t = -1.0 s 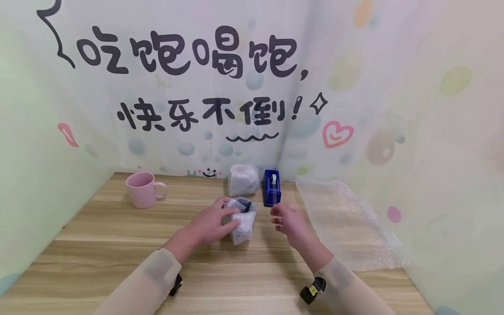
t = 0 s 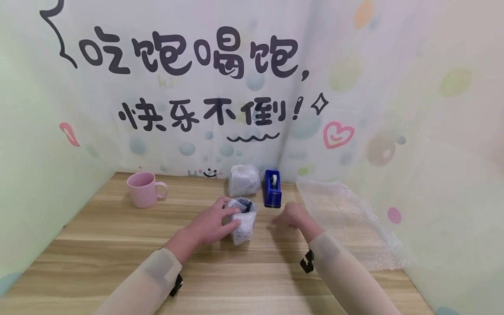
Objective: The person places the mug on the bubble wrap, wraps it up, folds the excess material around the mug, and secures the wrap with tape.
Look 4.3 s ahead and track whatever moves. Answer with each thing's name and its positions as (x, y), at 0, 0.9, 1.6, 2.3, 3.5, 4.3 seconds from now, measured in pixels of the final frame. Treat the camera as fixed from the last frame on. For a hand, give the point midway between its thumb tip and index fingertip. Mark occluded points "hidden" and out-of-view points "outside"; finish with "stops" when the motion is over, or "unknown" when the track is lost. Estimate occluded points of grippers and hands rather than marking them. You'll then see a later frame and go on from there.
strip of clear tape: (272, 216) (274, 205) (272, 211) (270, 193) (242, 190) (238, 198)
right hand: (275, 216) (273, 199) (270, 199) (268, 186) (243, 185) (242, 191)

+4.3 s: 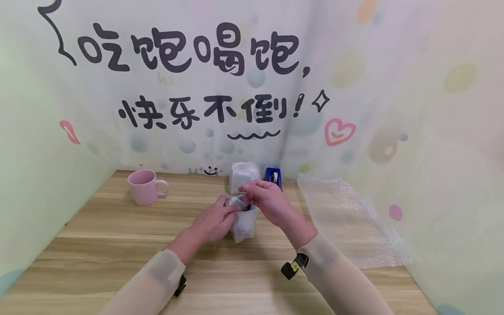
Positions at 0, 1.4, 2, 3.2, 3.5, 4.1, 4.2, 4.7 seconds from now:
dark mug wrapped in bubble wrap: (243, 220) (244, 219) (243, 219) (243, 219) (243, 218) (235, 216) (234, 218) (216, 206)
left hand: (238, 210) (243, 214) (243, 215) (245, 215) (239, 200) (227, 206) (226, 209) (205, 202)
right hand: (242, 189) (240, 192) (237, 196) (241, 194) (250, 199) (251, 225) (252, 223) (233, 206)

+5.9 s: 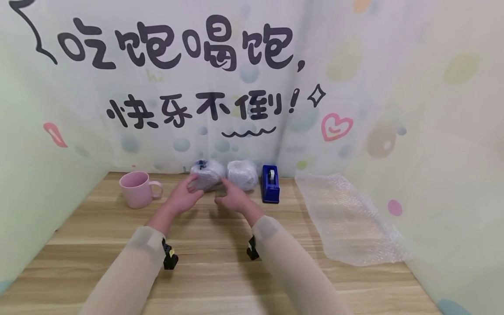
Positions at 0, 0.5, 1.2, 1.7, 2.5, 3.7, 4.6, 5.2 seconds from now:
pink mug: (137, 190) (137, 190) (137, 190) (137, 190) (137, 190) hidden (148, 182) (241, 214)
clear bubble wrap sheet: (348, 219) (348, 219) (349, 217) (322, 190) (235, 248) stops
left hand: (200, 183) (204, 201) (206, 226) (199, 211) (199, 247) unknown
right hand: (219, 187) (280, 198) (321, 227) (297, 212) (264, 267) (271, 249) unknown

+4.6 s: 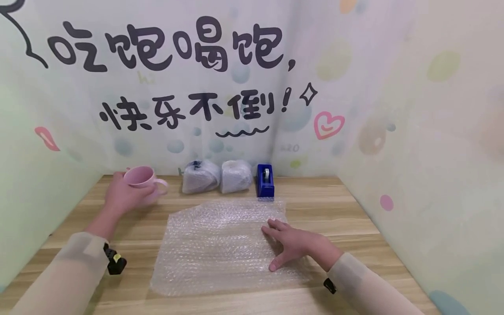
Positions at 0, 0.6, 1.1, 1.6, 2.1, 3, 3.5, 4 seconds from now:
pink mug: (142, 184) (235, 213) (238, 220) stops
left hand: (144, 181) (234, 209) (239, 217) (240, 219) (239, 220) (239, 220) (238, 219) (176, 199)

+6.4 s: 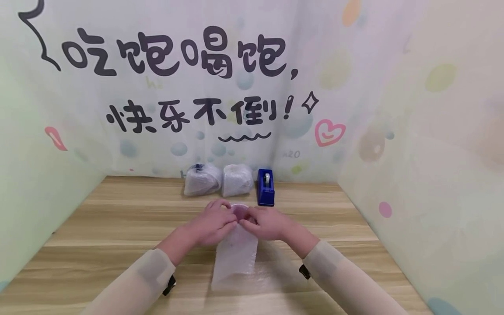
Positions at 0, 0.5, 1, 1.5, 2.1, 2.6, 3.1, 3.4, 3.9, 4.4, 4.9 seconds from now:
clear bubble wrap sheet: (243, 253) (247, 251) (249, 249) (244, 244) (241, 228) (240, 225) (239, 230) (238, 230) (237, 230) (238, 231) (243, 237)
left hand: (235, 225) (234, 224) (233, 225) (233, 225) (231, 221) (230, 207) (230, 222) (229, 222) (231, 216) (233, 225) (227, 217)
right hand: (244, 222) (242, 219) (243, 215) (240, 276) (234, 212) (240, 200) (239, 226) (239, 227) (235, 227) (238, 221) (248, 221)

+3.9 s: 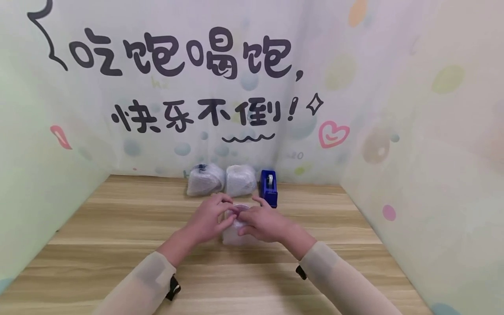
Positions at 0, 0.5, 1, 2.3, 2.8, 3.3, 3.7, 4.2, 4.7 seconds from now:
left hand: (235, 217) (236, 226) (231, 218) (241, 217) (238, 217) (239, 219) (241, 216) (241, 218) (244, 225)
right hand: (238, 228) (242, 222) (251, 223) (246, 258) (248, 224) (247, 217) (245, 214) (245, 223) (246, 222)

